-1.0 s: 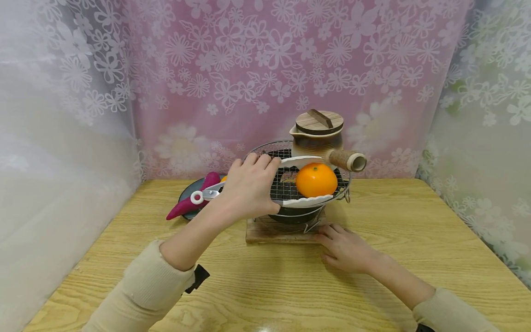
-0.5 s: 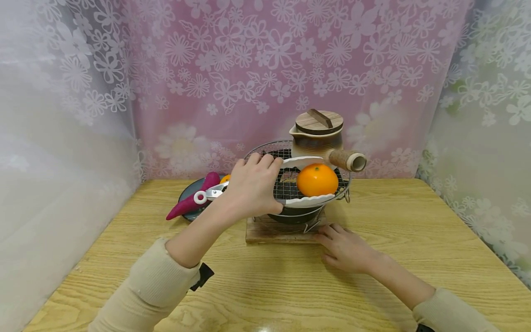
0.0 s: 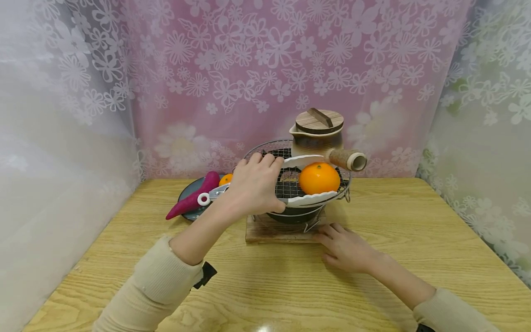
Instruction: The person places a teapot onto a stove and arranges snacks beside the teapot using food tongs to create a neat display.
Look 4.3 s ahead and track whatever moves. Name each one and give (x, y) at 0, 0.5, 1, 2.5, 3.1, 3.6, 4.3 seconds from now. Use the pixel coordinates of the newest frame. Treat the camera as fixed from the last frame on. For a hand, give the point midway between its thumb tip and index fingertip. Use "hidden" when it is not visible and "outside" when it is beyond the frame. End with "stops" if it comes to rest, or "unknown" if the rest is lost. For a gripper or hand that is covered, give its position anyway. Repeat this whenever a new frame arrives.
white-tipped metal food tongs: (286, 201) (286, 203) (285, 203) (242, 182) (221, 176) (209, 176) (199, 179)
left hand: (289, 182) (288, 183) (285, 182) (239, 167) (221, 162) (207, 162) (195, 171)

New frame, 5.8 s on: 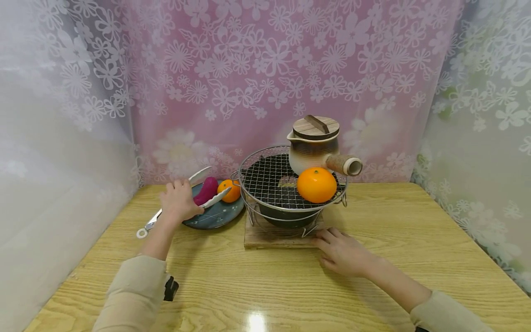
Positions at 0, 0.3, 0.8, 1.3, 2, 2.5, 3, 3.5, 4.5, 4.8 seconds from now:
white-tipped metal food tongs: (202, 207) (206, 210) (210, 212) (213, 212) (214, 213) (215, 211) (215, 211) (215, 211) (209, 204) (206, 203)
orange: (229, 191) (229, 191) (229, 191) (229, 191) (229, 191) (229, 190) (229, 191) (229, 191) (224, 181) (222, 180)
left hand: (201, 196) (205, 197) (211, 200) (213, 198) (213, 199) (213, 198) (213, 198) (213, 199) (208, 193) (206, 191)

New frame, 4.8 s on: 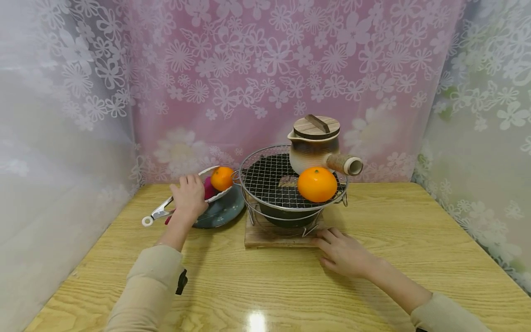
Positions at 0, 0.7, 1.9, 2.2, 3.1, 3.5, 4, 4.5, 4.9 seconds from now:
white-tipped metal food tongs: (207, 202) (197, 195) (190, 185) (193, 183) (208, 184) (216, 186) (225, 193) (230, 197) (233, 201)
orange: (222, 179) (215, 171) (211, 159) (217, 156) (237, 159) (247, 161) (260, 169) (266, 173) (271, 177)
left hand: (206, 191) (195, 183) (187, 169) (191, 168) (208, 165) (215, 167) (227, 172) (232, 176) (237, 179)

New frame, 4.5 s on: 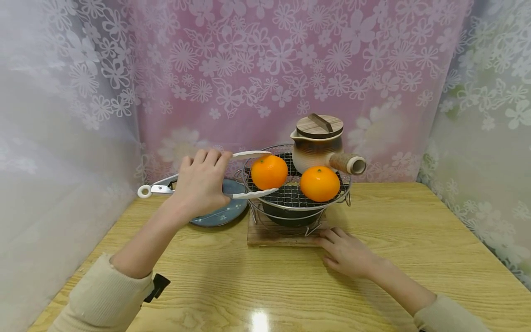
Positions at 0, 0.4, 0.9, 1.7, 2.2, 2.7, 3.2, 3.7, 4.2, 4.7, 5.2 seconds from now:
white-tipped metal food tongs: (232, 196) (235, 200) (239, 203) (241, 202) (241, 203) (239, 207) (232, 200) (215, 187) (195, 189) (192, 196) (189, 205)
orange: (269, 172) (274, 177) (278, 182) (279, 184) stops
left hand: (235, 175) (239, 179) (242, 180) (246, 181) (248, 182) (246, 185) (239, 182) (222, 174) (196, 178) (192, 185) (189, 198)

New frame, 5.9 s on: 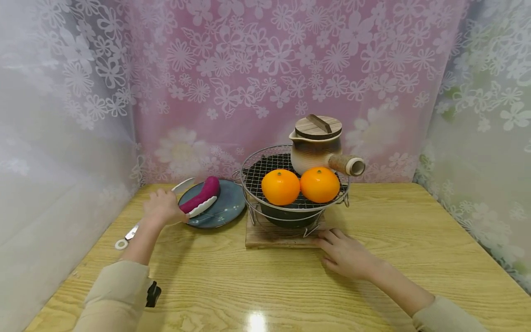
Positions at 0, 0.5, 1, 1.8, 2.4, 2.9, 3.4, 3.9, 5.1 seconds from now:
white-tipped metal food tongs: (187, 215) (190, 216) (193, 216) (189, 214) (185, 203) (189, 195) (191, 190) (195, 184) (214, 173)
purple sweet potato: (199, 199) (199, 199) (200, 199) (199, 197) (195, 186) (204, 179) (208, 175) (214, 169) (239, 156)
left hand: (187, 210) (188, 211) (191, 211) (189, 211) (185, 202) (189, 195) (191, 190) (195, 185) (213, 172)

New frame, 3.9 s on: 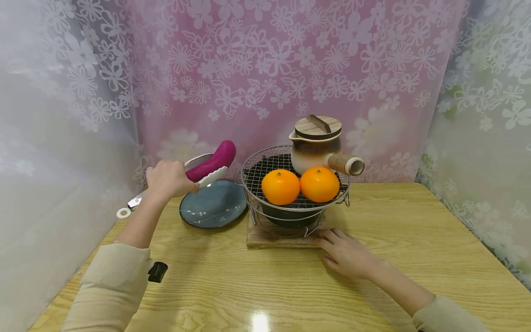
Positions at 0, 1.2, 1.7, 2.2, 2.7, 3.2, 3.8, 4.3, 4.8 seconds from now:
white-tipped metal food tongs: (197, 184) (215, 174) (227, 172) (237, 170) (243, 168) (251, 166) (249, 170) stops
purple sweet potato: (208, 167) (227, 154) (240, 153) (251, 153) (256, 151) (262, 149) (266, 150) (270, 151) (272, 152)
left hand: (196, 185) (214, 172) (226, 171) (237, 172) (241, 170) (250, 169) (257, 167) (262, 169) (265, 169)

